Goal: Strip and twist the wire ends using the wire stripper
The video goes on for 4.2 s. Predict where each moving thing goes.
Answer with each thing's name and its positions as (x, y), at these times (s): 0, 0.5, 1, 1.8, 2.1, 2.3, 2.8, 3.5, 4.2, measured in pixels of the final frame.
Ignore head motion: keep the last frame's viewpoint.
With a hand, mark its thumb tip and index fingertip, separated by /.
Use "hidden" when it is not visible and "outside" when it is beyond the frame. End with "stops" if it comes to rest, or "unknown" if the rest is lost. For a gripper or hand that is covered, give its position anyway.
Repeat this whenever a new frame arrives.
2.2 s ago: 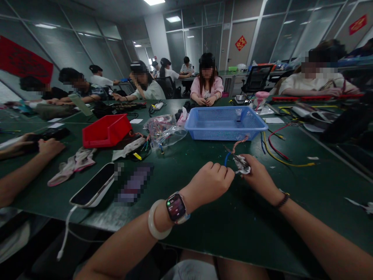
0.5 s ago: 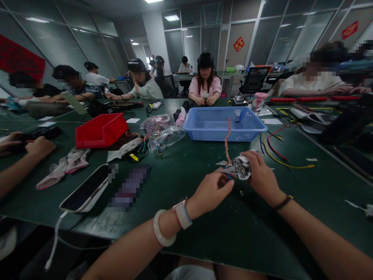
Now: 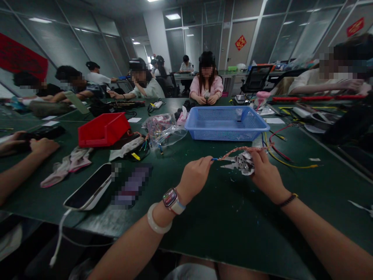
wire stripper with gray handles: (241, 163) (248, 164) (275, 145) (237, 165) (235, 167) (233, 168) (233, 168) (240, 163) (237, 164)
blue wire with bare copper end: (222, 159) (216, 154) (219, 154) (227, 166) (225, 169) stops
crumpled white tissue: (247, 164) (254, 168) (268, 154) (245, 165) (241, 168) (241, 168) (241, 169) (247, 166) (244, 167)
left hand: (212, 163)/(213, 160) (204, 158)/(206, 152) (211, 155)/(214, 161) (221, 171)/(225, 173) (220, 170)/(224, 177) (221, 171)/(224, 178) (220, 175)/(224, 178) outside unknown
right hand: (251, 167)/(246, 151) (250, 168)/(245, 155) (260, 156)/(261, 148) (249, 168)/(240, 152) (248, 170)/(236, 153) (248, 170)/(238, 153) (244, 169)/(239, 159) (248, 166)/(243, 157) (247, 168)/(242, 159)

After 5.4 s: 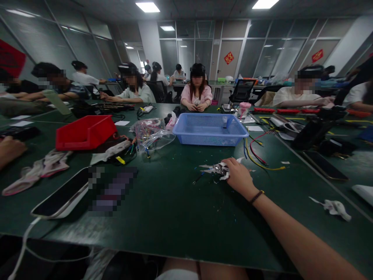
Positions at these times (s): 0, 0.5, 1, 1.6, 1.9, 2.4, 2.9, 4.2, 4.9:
blue wire with bare copper end: (203, 174) (203, 174) (203, 174) (212, 165) (209, 167) (206, 171) (202, 173) (207, 171) (205, 171)
right hand: (228, 171)/(222, 164) (226, 171)/(222, 164) (229, 169)/(224, 161) (234, 165)/(230, 156) (231, 166)/(227, 157) (227, 168)/(223, 162) (226, 169)/(225, 167) (230, 169)/(219, 156) (224, 168)/(221, 163)

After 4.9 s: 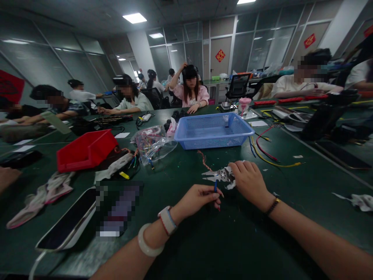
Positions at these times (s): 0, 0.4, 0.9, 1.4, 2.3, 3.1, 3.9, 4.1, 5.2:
right hand: (234, 172)/(230, 166) (235, 175)/(232, 175) (235, 179)/(232, 181) (237, 175)/(231, 170) (236, 178)/(225, 169) (235, 178)/(225, 166) (232, 179)/(223, 167) (233, 178)/(223, 168) (235, 179)/(224, 163)

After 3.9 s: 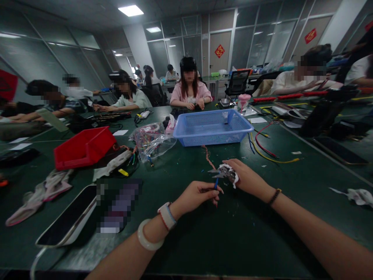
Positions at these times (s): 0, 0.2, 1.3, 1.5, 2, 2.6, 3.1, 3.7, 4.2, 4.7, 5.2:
right hand: (231, 175)/(222, 163) (231, 174)/(222, 164) (234, 175)/(223, 160) (235, 172)/(226, 163) (235, 172)/(229, 168) (239, 169)/(228, 160) (238, 169)/(228, 159) (237, 168)/(229, 161) (238, 168)/(229, 160) (236, 167)/(230, 161) (238, 170)/(229, 161)

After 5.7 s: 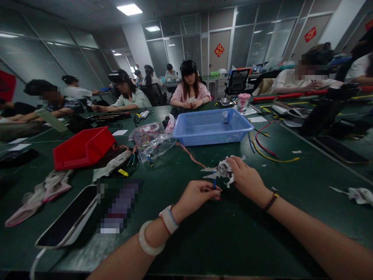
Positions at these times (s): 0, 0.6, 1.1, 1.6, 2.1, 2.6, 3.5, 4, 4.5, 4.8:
wire stripper with gray handles: (223, 171) (220, 173) (222, 173) (225, 174) (233, 176) (233, 155) (223, 134) (223, 162) (220, 170) (220, 168)
blue wire with bare copper end: (210, 173) (208, 175) (212, 175) (214, 178) (221, 178) (211, 169) (190, 158) (182, 159) (188, 162) (192, 162)
crumpled white tissue: (229, 172) (228, 174) (229, 173) (231, 173) (236, 179) (236, 162) (214, 143) (215, 165) (216, 179) (215, 179)
left hand: (222, 194)/(222, 192) (224, 196)/(221, 195) (225, 199)/(223, 197) (226, 201)/(226, 201) (224, 199)/(226, 199) (220, 191)/(221, 191) (201, 171)/(201, 172) (195, 168)/(191, 173) (209, 177)/(196, 173) (212, 182)/(197, 176)
right hand: (235, 171)/(226, 160) (235, 170)/(228, 165) (235, 171)/(226, 163) (235, 169)/(229, 165) (237, 174)/(233, 176) (238, 163)/(237, 164) (222, 142)/(221, 142) (219, 168)/(217, 171) (216, 178)/(213, 178) (217, 174)/(212, 171)

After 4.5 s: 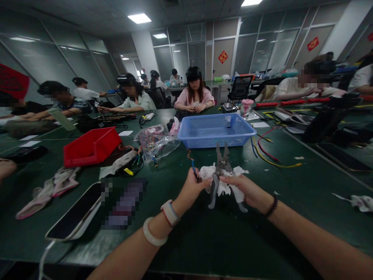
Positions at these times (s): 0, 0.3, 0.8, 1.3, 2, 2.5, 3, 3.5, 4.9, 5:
blue wire with bare copper end: (193, 163) (196, 164) (201, 167) stops
crumpled white tissue: (219, 180) (219, 181) (219, 185) (221, 187) (220, 188) (221, 193) (217, 185) (215, 187) (219, 188) (220, 190)
left hand: (213, 178)/(200, 175) (216, 183)/(201, 177) (219, 190)/(205, 182) (217, 188)/(204, 181) (214, 188)/(206, 183) (218, 189)/(206, 183) (218, 194)/(206, 183) (214, 186)/(204, 180) (216, 182)/(202, 180) (216, 181)/(204, 181)
right hand: (219, 179)/(216, 179) (220, 175)/(215, 173) (219, 181)/(214, 174) (222, 185)/(217, 179) (225, 185)/(214, 173) (221, 183)/(214, 176) (220, 181)/(218, 180) (220, 180)/(217, 177) (217, 186)/(220, 184) (217, 187)/(219, 185)

